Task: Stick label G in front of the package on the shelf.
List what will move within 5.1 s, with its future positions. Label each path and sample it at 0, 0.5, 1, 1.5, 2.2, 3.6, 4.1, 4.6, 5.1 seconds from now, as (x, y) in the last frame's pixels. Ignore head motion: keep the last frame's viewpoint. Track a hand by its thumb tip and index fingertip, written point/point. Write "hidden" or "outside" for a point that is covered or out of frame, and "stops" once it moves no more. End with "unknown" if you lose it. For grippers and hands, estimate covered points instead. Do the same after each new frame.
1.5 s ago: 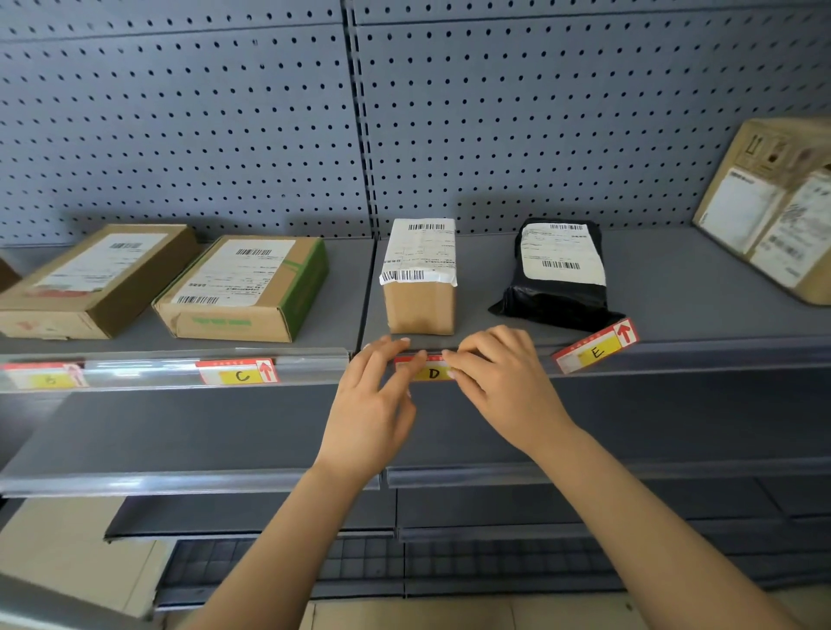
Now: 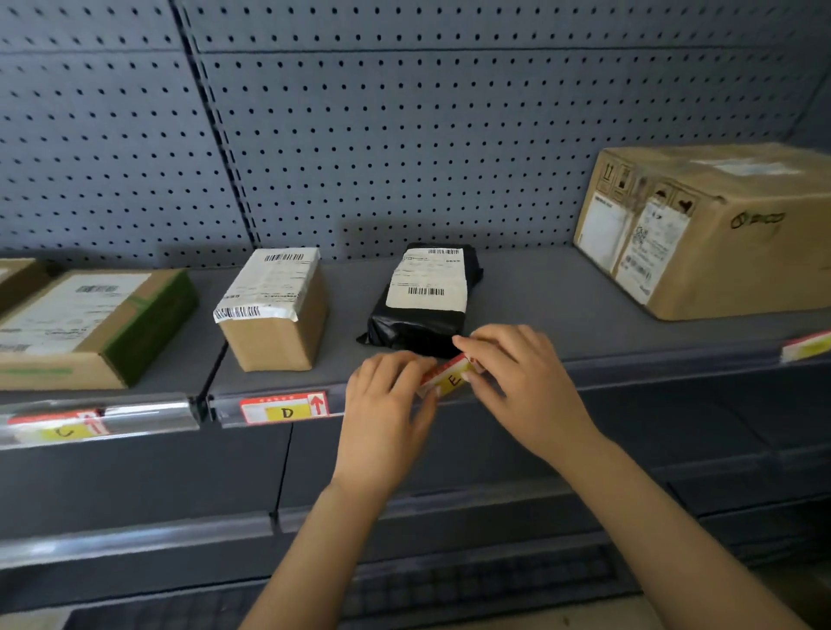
red and yellow label E: (448, 377) (452, 378) (438, 389) (437, 394) (437, 394) hidden hidden hidden hidden
red and yellow label F: (809, 347) (809, 347) (809, 347) (809, 347) (809, 347) outside outside (820, 352) (826, 352)
left hand: (432, 389)/(428, 364) (431, 383)/(428, 364) (415, 405)/(416, 380) (424, 405)/(423, 370) (642, 500)/(656, 460) outside (811, 352)/(807, 336) (776, 376)/(794, 340) outside
right hand: (472, 371)/(462, 339) (482, 363)/(472, 361) (464, 379)/(456, 370) (469, 392)/(468, 375) (701, 535)/(708, 494) outside outside outside outside

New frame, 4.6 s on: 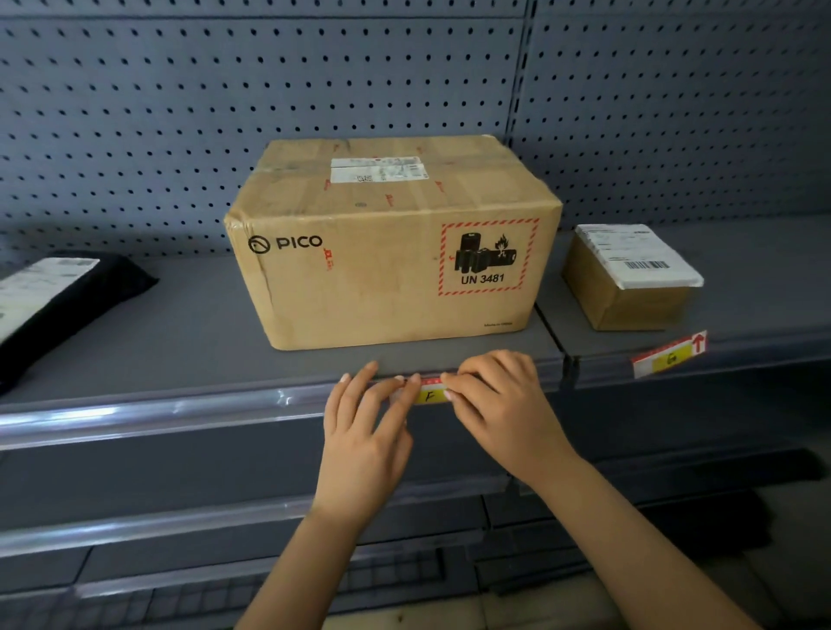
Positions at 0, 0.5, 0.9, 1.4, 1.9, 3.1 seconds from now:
red and yellow label G: (669, 355) (669, 355) (669, 355) (668, 357) (644, 366) (634, 371)
left hand: (392, 415)/(407, 376) (450, 389)/(460, 345) (571, 375)/(595, 333) (652, 379)/(665, 349) (652, 370)/(651, 344) (643, 381)/(650, 354)
right hand: (454, 388)/(452, 378) (494, 376)/(496, 354) (631, 379)/(642, 347) (692, 389)/(692, 358) (698, 354)/(690, 348) (692, 370)/(676, 345)

